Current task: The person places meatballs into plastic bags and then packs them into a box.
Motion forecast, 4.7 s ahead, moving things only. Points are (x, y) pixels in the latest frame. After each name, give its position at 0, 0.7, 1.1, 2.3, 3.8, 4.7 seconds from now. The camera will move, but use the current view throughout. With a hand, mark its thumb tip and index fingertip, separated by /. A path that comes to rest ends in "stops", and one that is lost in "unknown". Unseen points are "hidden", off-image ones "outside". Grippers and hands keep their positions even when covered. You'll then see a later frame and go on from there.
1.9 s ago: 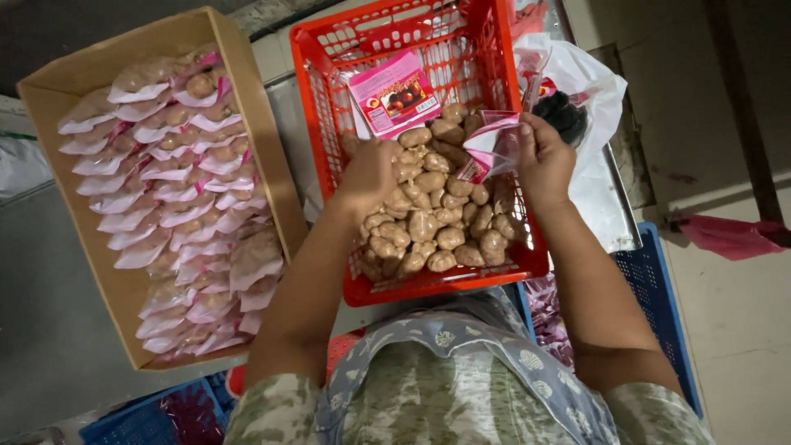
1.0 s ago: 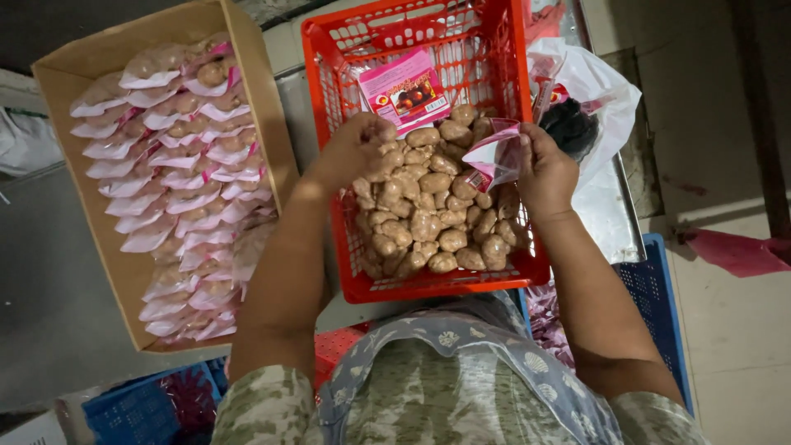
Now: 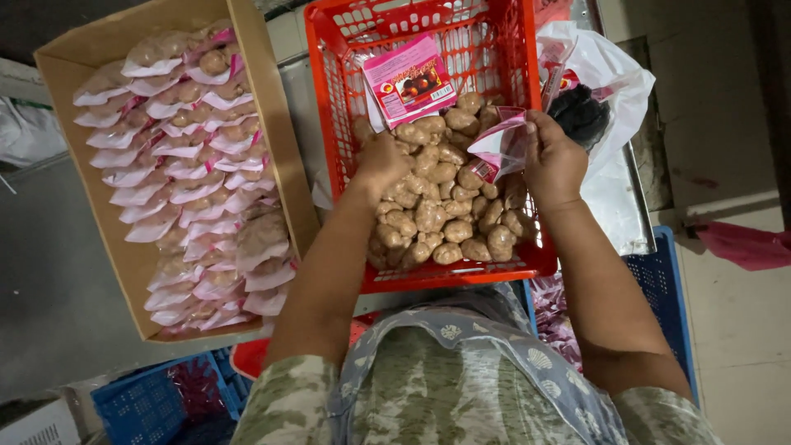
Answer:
pink and clear plastic bag: (499, 142) (500, 141) (502, 141) (495, 143) (444, 162) (421, 141)
handful of brown meatballs: hidden (398, 166) (401, 154) (400, 215) (427, 194) (423, 144)
left hand: (415, 172)/(401, 153) (396, 158)/(404, 149) (400, 172)/(389, 142) (407, 192)/(401, 202) (449, 159)/(442, 162) (408, 148)/(405, 135)
right hand: (530, 125)/(529, 112) (531, 124)/(528, 113) (532, 123)/(530, 111) (521, 124)/(524, 112) (440, 129)/(432, 129) (411, 165)/(407, 151)

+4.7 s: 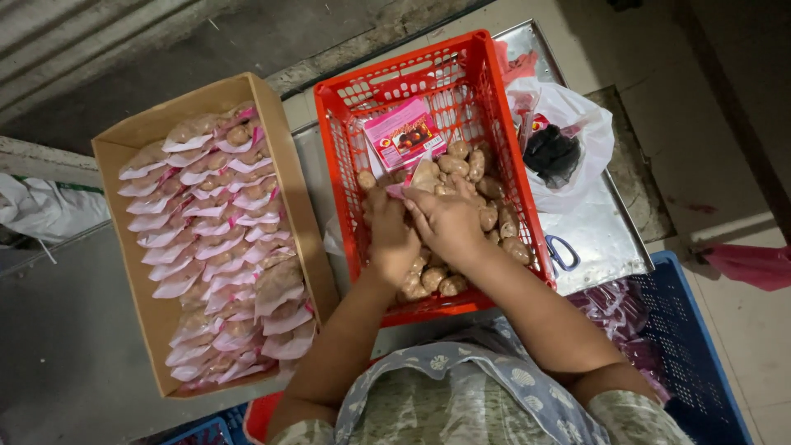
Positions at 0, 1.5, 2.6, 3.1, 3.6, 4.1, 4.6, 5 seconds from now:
pink and clear plastic bag: (414, 185) (432, 178) (422, 187) (423, 189) (429, 189) (431, 201) (435, 194) (439, 189)
handful of brown meatballs: (418, 189) (422, 180) (421, 185) (423, 189) (424, 184) (431, 199) (435, 194) (439, 189)
left hand: (404, 193)/(401, 183) (411, 216)/(384, 162) (409, 227)/(419, 190) (415, 220)/(419, 200) (390, 190)/(387, 182) (404, 205)/(399, 207) (417, 210)/(417, 195) (418, 196)/(415, 192)
right hand: (405, 204)/(401, 193) (430, 164)/(430, 164) (415, 171)/(417, 177) (423, 179)/(424, 183) (429, 180)/(430, 179) (435, 192)/(430, 192) (437, 186)/(427, 186) (443, 181)/(431, 180)

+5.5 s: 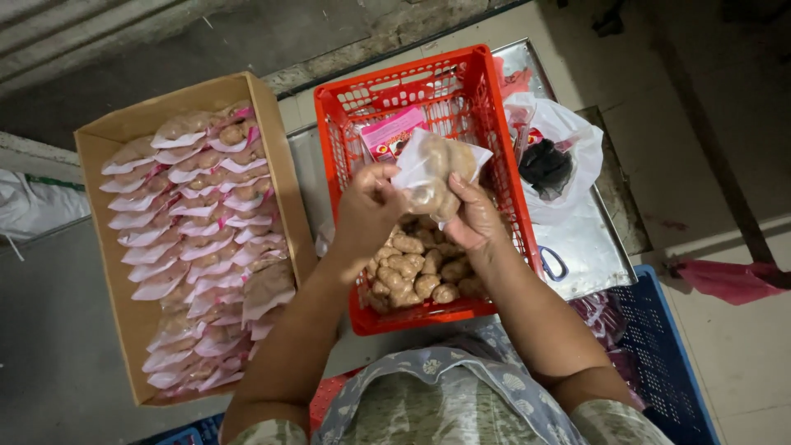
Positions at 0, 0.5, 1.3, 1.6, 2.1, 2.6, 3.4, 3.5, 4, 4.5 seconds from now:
pink and clear plastic bag: (439, 174) (437, 180) (421, 213) (424, 192) (420, 198) (410, 199) (426, 191) (427, 189) (429, 163) (415, 179)
handful of brown meatballs: (441, 177) (439, 184) (428, 213) (425, 198) (421, 202) (413, 208) (428, 201) (429, 200) (434, 171) (425, 186)
left hand: (409, 196)/(397, 175) (397, 179)/(390, 175) (390, 178)/(376, 180) (421, 182)/(402, 179) (408, 185)/(406, 189) (410, 178)/(409, 173) (411, 181)/(400, 178) (413, 179)/(401, 176) (396, 160)/(399, 165) (397, 201)/(378, 166)
right hand: (445, 174)/(441, 164) (460, 170)/(434, 161) (447, 186)/(411, 190) (457, 168)/(428, 166) (449, 172)/(418, 173) (410, 186)/(416, 188) (462, 145)/(455, 154) (464, 139)/(454, 161) (449, 158)/(427, 153) (428, 177)/(425, 172)

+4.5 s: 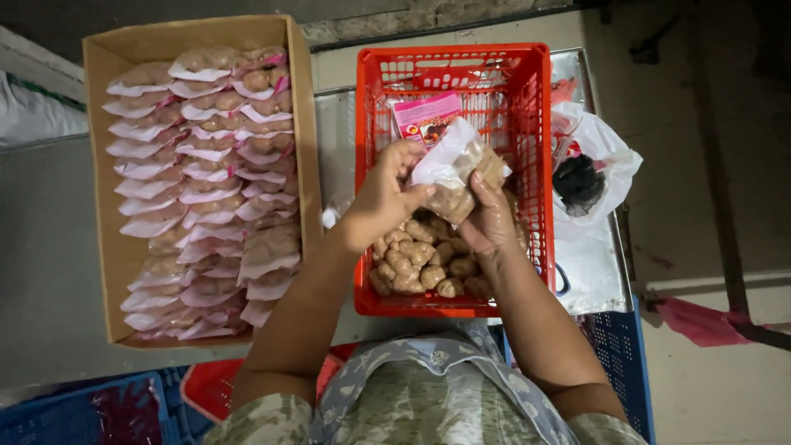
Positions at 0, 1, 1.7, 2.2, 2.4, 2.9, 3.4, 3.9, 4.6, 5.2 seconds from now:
pink and clear plastic bag: (457, 171) (444, 192) (247, 193) (262, 230) stops
pink and clear plastic bag: (428, 119) (428, 119) (428, 119) (428, 119) (428, 119) (434, 120) (430, 127) (433, 123) (475, 116) (448, 184)
handful of brown meatballs: (465, 179) (454, 197) (249, 188) (263, 223) stops
left hand: (433, 189)/(421, 149) (419, 190)/(403, 177) (235, 177)/(220, 172) (257, 243)/(232, 246) (249, 255)/(228, 254) (225, 268)/(214, 264) (283, 238)/(278, 229) (316, 231)/(314, 222) (391, 219)/(388, 210) (438, 178)/(431, 167)
right hand: (470, 171)/(466, 165) (465, 189)/(456, 179) (475, 198)/(474, 189) (441, 150)/(441, 140) (406, 153)/(415, 126) (422, 141)/(427, 138) (428, 147)/(432, 141) (438, 138)/(451, 136) (472, 124)/(473, 128) (469, 188)/(467, 174)

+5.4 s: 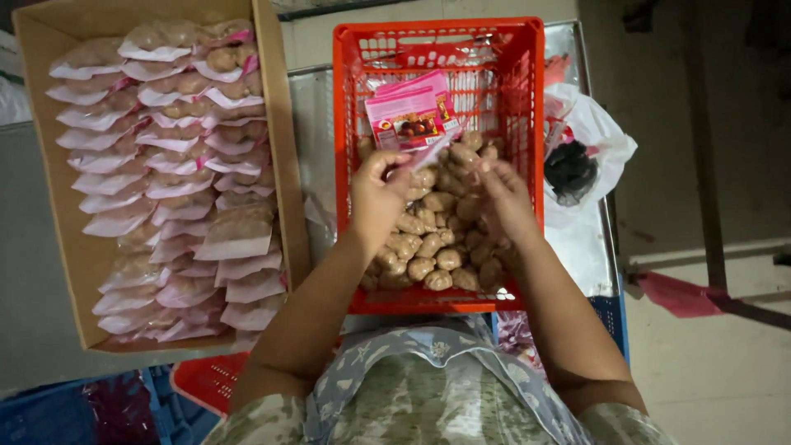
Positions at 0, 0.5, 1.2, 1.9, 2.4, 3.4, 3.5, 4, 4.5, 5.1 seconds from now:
pink and clear plastic bag: (428, 152) (445, 223) (549, 188) (490, 249) (500, 237) (478, 228) (481, 230) (494, 217) (483, 189) (469, 177)
handful of brown meatballs: hidden hidden hidden (399, 223) (393, 219) (390, 224) (396, 229) (409, 214) (453, 184) (482, 190)
left hand: (416, 169)/(415, 160) (453, 256)/(447, 237) (419, 219)/(423, 205) (401, 247)/(394, 223) (395, 219)/(395, 199) (407, 232)/(397, 226) (407, 252)/(396, 236) (414, 230)/(419, 214) (443, 217)/(460, 185) (479, 222)/(495, 188)
right hand: (481, 161)/(472, 164) (451, 230)/(458, 237) (580, 189)/(578, 183) (505, 228)/(501, 214) (526, 210)/(521, 193) (486, 194)/(483, 187) (493, 197)/(491, 191) (515, 183)/(513, 174) (504, 155)/(500, 141) (499, 144)/(493, 134)

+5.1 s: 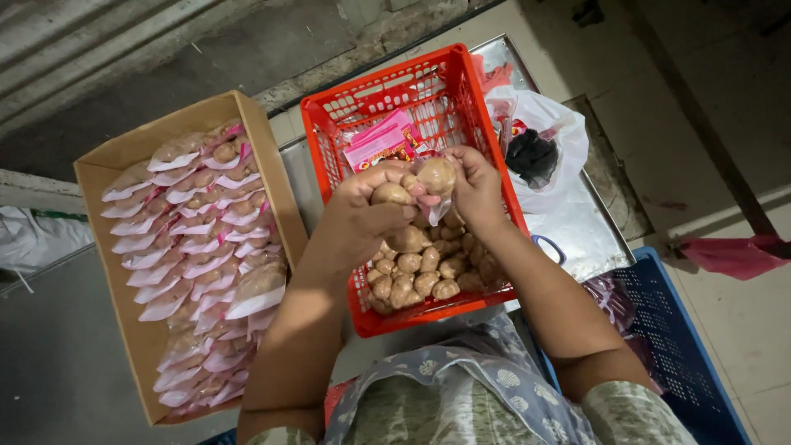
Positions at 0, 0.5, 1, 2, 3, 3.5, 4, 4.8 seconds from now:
pink and clear plastic bag: (434, 188) (430, 186) (424, 195) (412, 192) (401, 210) (404, 215) (410, 216) (425, 209)
handful of brown meatballs: (413, 187) (417, 197) (407, 200) (416, 197) (402, 205) (404, 205) (413, 210) (426, 211)
left hand: (418, 213)/(423, 182) (421, 223)/(427, 198) (423, 212)/(418, 195) (395, 199)/(385, 186) (401, 223)/(391, 201) (411, 227)/(396, 185) (403, 218)/(397, 210) (406, 225)/(411, 205)
right hand: (453, 153)/(446, 147) (446, 155)/(438, 152) (426, 169)/(422, 166) (397, 226)/(390, 207) (406, 242)/(404, 209) (403, 226)/(405, 214) (403, 243)/(406, 211) (430, 199)/(418, 207)

